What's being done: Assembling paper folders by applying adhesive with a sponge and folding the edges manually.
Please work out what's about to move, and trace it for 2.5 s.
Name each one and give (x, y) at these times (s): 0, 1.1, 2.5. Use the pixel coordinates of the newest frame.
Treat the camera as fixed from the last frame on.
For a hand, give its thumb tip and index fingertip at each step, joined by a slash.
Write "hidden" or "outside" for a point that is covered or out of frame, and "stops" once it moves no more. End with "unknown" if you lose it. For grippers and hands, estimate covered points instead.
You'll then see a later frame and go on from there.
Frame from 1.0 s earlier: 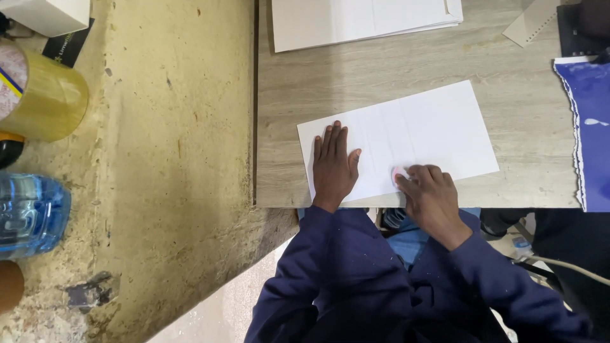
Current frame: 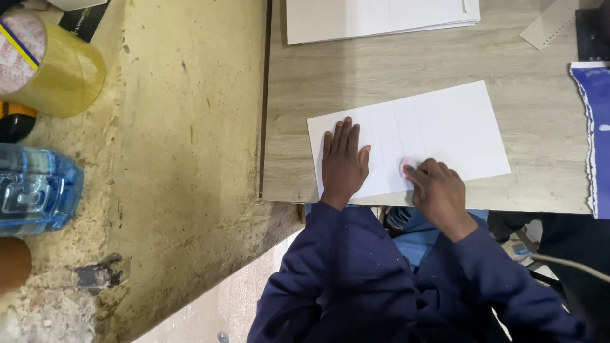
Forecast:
small pink sponge: (407, 168) (400, 114) (398, 107)
right hand: (417, 181)/(407, 172) (408, 124)/(398, 120) (403, 118)/(397, 112)

